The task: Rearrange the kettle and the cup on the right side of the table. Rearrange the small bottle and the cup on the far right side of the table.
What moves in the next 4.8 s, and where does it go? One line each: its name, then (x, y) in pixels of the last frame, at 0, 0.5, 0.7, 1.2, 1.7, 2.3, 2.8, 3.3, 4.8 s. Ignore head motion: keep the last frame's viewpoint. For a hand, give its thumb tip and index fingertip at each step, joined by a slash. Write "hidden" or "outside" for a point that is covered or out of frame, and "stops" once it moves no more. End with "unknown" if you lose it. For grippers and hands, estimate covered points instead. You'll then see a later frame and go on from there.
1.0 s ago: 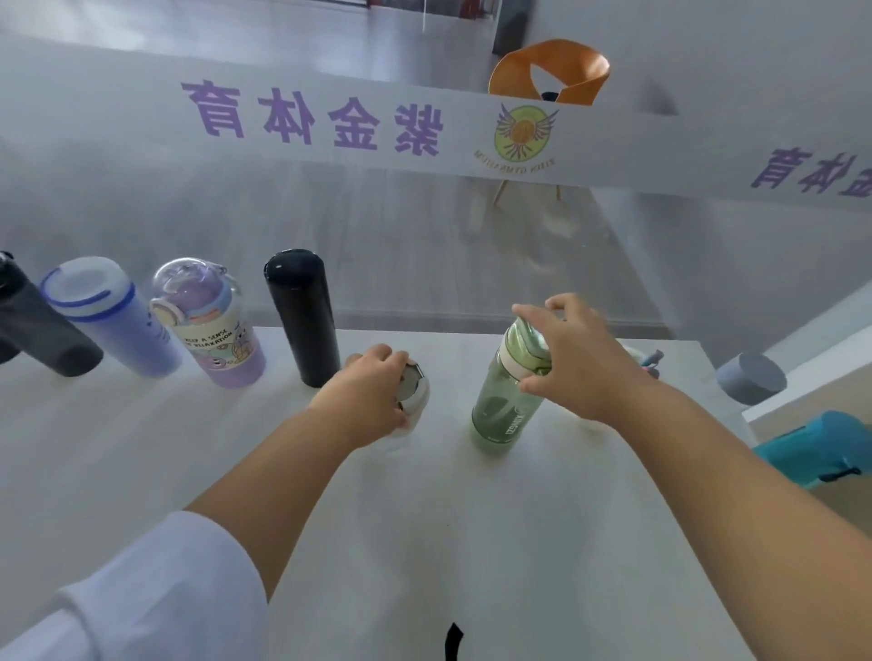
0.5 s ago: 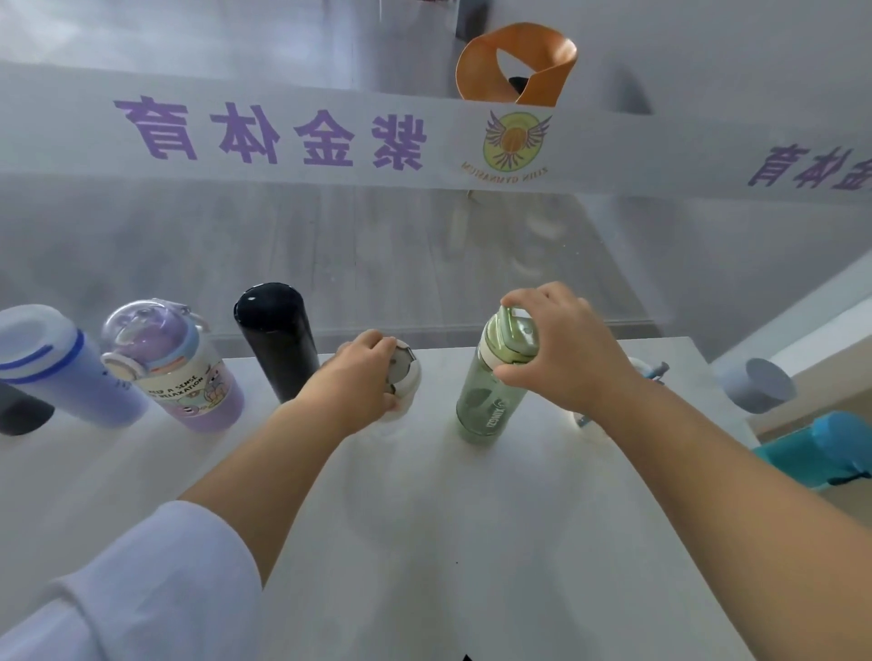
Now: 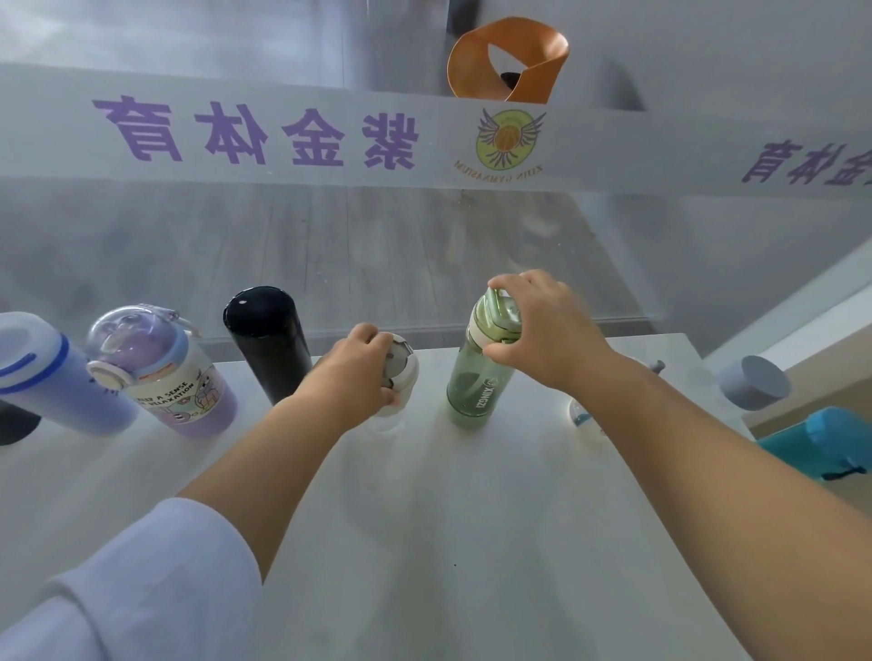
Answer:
white cup with cartoon figure lid: (597, 403) (597, 403) (597, 403) (597, 403) (633, 394) (613, 381) (596, 367) (582, 357) (586, 360)
small clear bottle with gray cap: (730, 391) (730, 391) (730, 391) (730, 391) (718, 405) (692, 375) (665, 356) (654, 358) (662, 357)
teal bottle with strap: (815, 448) (815, 448) (815, 448) (815, 448) (815, 448) (815, 448) (815, 448) (815, 448) (849, 465)
left hand: (398, 391)/(392, 339) (414, 372)/(398, 335) (433, 387)/(420, 365) (593, 457)/(566, 426) (689, 428)/(642, 368) (668, 412)/(629, 358) (644, 396)/(612, 347) (625, 382)/(589, 335) (711, 443)/(672, 410)
right hand: (488, 345)/(489, 284) (511, 337)/(517, 277) (565, 344)/(570, 302) (716, 450)/(709, 421) (782, 405)/(781, 353) (735, 364)/(725, 325) (705, 344)/(694, 305) (689, 338)/(677, 300) (852, 458)/(840, 400)

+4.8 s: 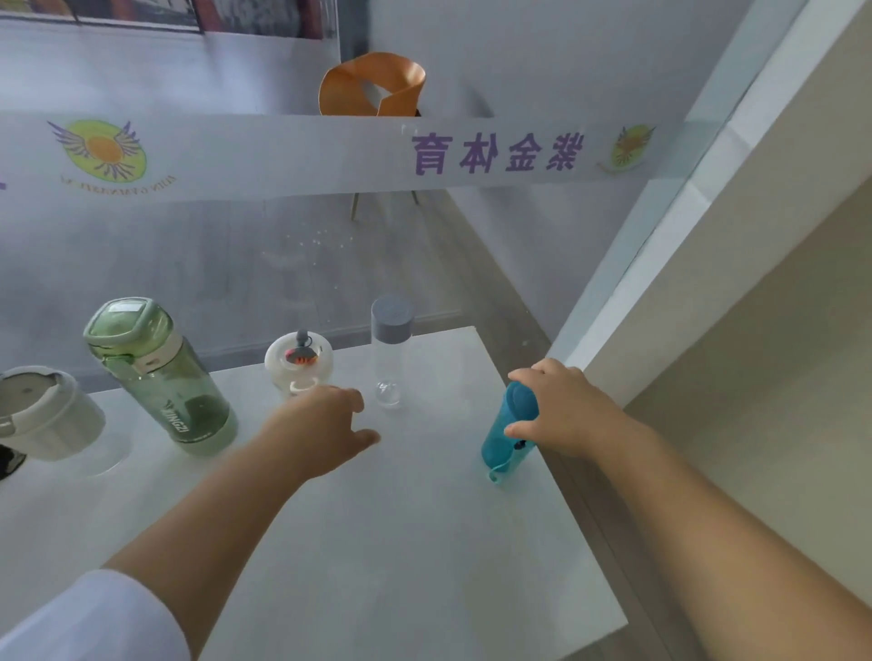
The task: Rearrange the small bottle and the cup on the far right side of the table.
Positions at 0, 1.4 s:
teal bottle with strap: (511, 429) (481, 347)
left hand: (376, 429)/(359, 402) (400, 406)/(373, 389)
right hand: (504, 423)/(509, 368) (473, 332)/(455, 302)

